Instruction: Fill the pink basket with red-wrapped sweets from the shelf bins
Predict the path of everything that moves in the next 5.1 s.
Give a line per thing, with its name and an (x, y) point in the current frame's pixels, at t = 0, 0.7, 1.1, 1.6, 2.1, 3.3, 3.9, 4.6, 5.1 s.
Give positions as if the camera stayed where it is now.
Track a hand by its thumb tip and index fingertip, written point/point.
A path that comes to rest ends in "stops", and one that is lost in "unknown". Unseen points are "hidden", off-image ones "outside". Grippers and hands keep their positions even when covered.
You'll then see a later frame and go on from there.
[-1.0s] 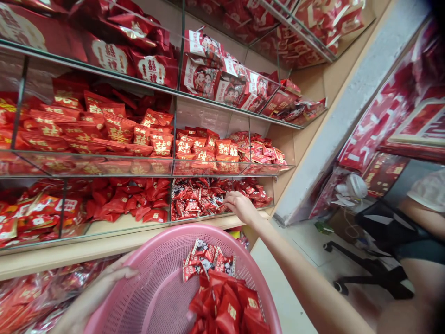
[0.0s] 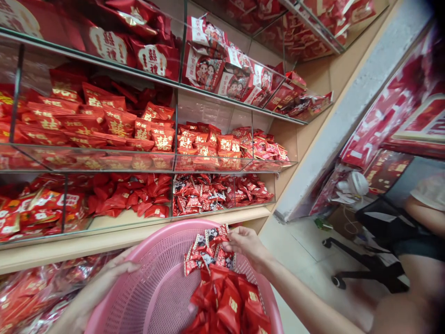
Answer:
pink plastic basket: (185, 295) (185, 294) (186, 289) (188, 284) (190, 280) (186, 294) (185, 287) (189, 280) (189, 282)
red cartoon-print sweet: (217, 235) (217, 244) (216, 243) (216, 243) (216, 243) hidden hidden hidden hidden
red cartoon-print sweet: hidden hidden hidden hidden (207, 200) (186, 249) (170, 266) stops
left hand: (147, 262)/(149, 240) (144, 263)/(149, 241) (141, 264)/(146, 240) (141, 262)/(143, 236) (143, 260)/(150, 239) (144, 261)/(152, 244) (139, 260)/(147, 245) (136, 262)/(146, 245) (136, 263)/(148, 247)
right hand: (226, 232)/(232, 235) (220, 238)/(224, 241) (230, 225)/(227, 231) (205, 208)/(203, 198) (209, 207)/(210, 199) (187, 250)/(193, 242) (175, 260)/(174, 253) (201, 188)/(203, 195) (205, 187)/(208, 191)

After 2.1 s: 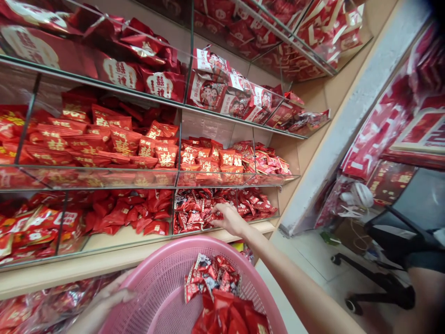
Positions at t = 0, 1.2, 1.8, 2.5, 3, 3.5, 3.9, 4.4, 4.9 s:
pink plastic basket: (192, 310) (187, 328) (187, 318) (190, 309) (190, 312) (187, 329) outside (186, 333) (190, 318)
red cartoon-print sweet: (209, 215) (188, 273) (170, 292) (166, 296) stops
red cartoon-print sweet: hidden hidden hidden hidden (205, 212) (219, 222) (181, 272) (176, 274) (171, 276)
left hand: (141, 286)/(149, 259) (142, 287)/(151, 265) (137, 285)/(146, 266) (133, 288)/(145, 266) (133, 289)/(146, 269) (135, 291)/(147, 264) (135, 295)/(147, 265) (134, 294)/(150, 268) (134, 290)/(145, 266)
right hand: (212, 222)/(213, 215) (189, 274)/(196, 264) (175, 284)/(174, 275) (203, 203)/(206, 210) (207, 202)/(210, 206) (228, 218)/(232, 224) (198, 259)/(199, 263) (195, 262)/(192, 262) (206, 216)/(207, 221)

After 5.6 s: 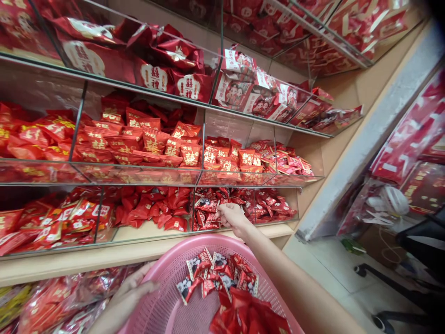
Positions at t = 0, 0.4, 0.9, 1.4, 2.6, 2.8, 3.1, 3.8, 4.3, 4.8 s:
pink plastic basket: (210, 308) (213, 327) (213, 332) (213, 298) (214, 326) (215, 331) outside (216, 311) (218, 319) (217, 312)
red cartoon-print sweet: (214, 217) (223, 235) (216, 256) (215, 260) stops
red cartoon-print sweet: hidden hidden hidden hidden (222, 225) (225, 269) (205, 304) (205, 315) stops
red cartoon-print sweet: hidden hidden hidden hidden hidden hidden hidden hidden (202, 221) (215, 213)
right hand: (218, 207)/(219, 212) (236, 232)/(238, 235) (227, 249)/(230, 252) (231, 231)/(232, 236) (231, 226)/(239, 232) (224, 259)/(231, 261) (213, 292)/(217, 294) (226, 232)/(227, 238) (200, 221)/(203, 220) (220, 209)/(222, 215)

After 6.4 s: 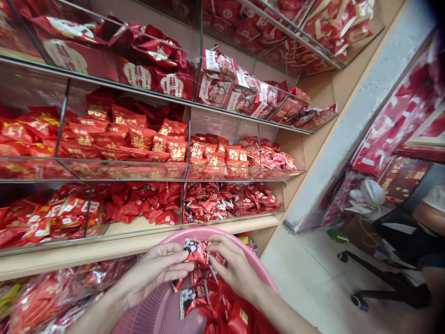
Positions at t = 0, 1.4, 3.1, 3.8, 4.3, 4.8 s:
red cartoon-print sweet: (197, 251) (196, 260) (189, 282) hidden hidden hidden
red cartoon-print sweet: hidden hidden (218, 210) (206, 213) (207, 220) (203, 235)
left hand: (188, 255)/(185, 251) (191, 264)/(182, 269) (200, 278)/(183, 280) (198, 226)/(197, 234) (199, 229)/(201, 233) (180, 248)/(195, 234)
right hand: (213, 257)/(205, 251) (205, 243)/(203, 255) (223, 214)/(220, 214) (210, 207)/(218, 211) (218, 208)/(225, 216) (221, 224)/(215, 238)

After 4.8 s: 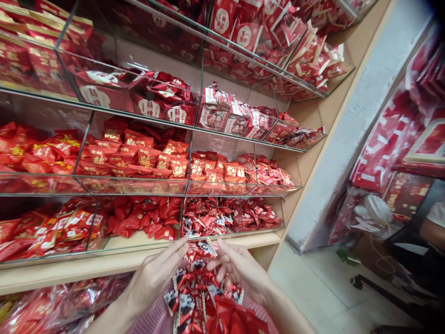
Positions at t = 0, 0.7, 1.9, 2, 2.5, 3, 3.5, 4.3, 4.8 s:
red cartoon-print sweet: (201, 250) (204, 252) (208, 277) (206, 277) (192, 285) (195, 294) hidden hidden hidden
red cartoon-print sweet: hidden hidden hidden hidden hidden hidden (204, 226) (202, 232) (189, 267)
left hand: (177, 263)/(192, 249) (202, 269)/(204, 280) (198, 266)/(195, 286) (197, 267)/(197, 286) (191, 276)/(185, 285) (201, 284)/(195, 278) (180, 287)/(181, 289) (137, 290)/(144, 280) (173, 259)/(179, 261)
right hand: (219, 239)/(213, 254) (218, 254)/(217, 266) (224, 260)/(226, 279) (222, 260)/(225, 279) (228, 256)/(225, 265) (234, 259)/(232, 268) (202, 231)/(207, 240) (202, 226)/(208, 236) (202, 269)/(203, 273)

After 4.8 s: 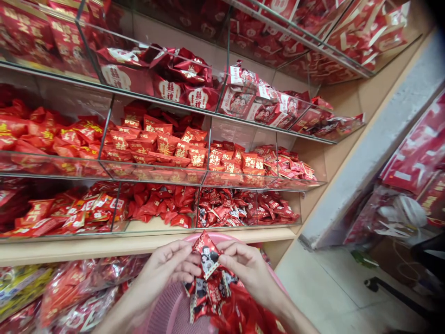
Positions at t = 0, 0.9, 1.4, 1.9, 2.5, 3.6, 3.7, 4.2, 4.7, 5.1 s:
red cartoon-print sweet: (208, 254) (212, 262) (214, 272) (217, 262) (210, 267) (214, 275) stops
red cartoon-print sweet: hidden hidden hidden hidden hidden hidden hidden hidden (226, 199) (229, 208)
left hand: (192, 245)/(197, 248) (195, 255)/(191, 262) (204, 252)/(206, 256) (203, 246)/(200, 253) (203, 250)/(196, 258) (156, 265)/(155, 265) (157, 266)/(156, 267) (160, 271)/(161, 272) (159, 273)/(160, 270) (160, 264)/(162, 262)
right hand: (222, 257)/(222, 262) (218, 277)/(218, 292) (221, 287)/(222, 303) (231, 250)/(233, 260) (224, 251)/(226, 259) (216, 260)/(225, 264) (217, 261)/(224, 265) (230, 214)/(232, 215) (226, 203)/(226, 206) (235, 209)/(236, 215)

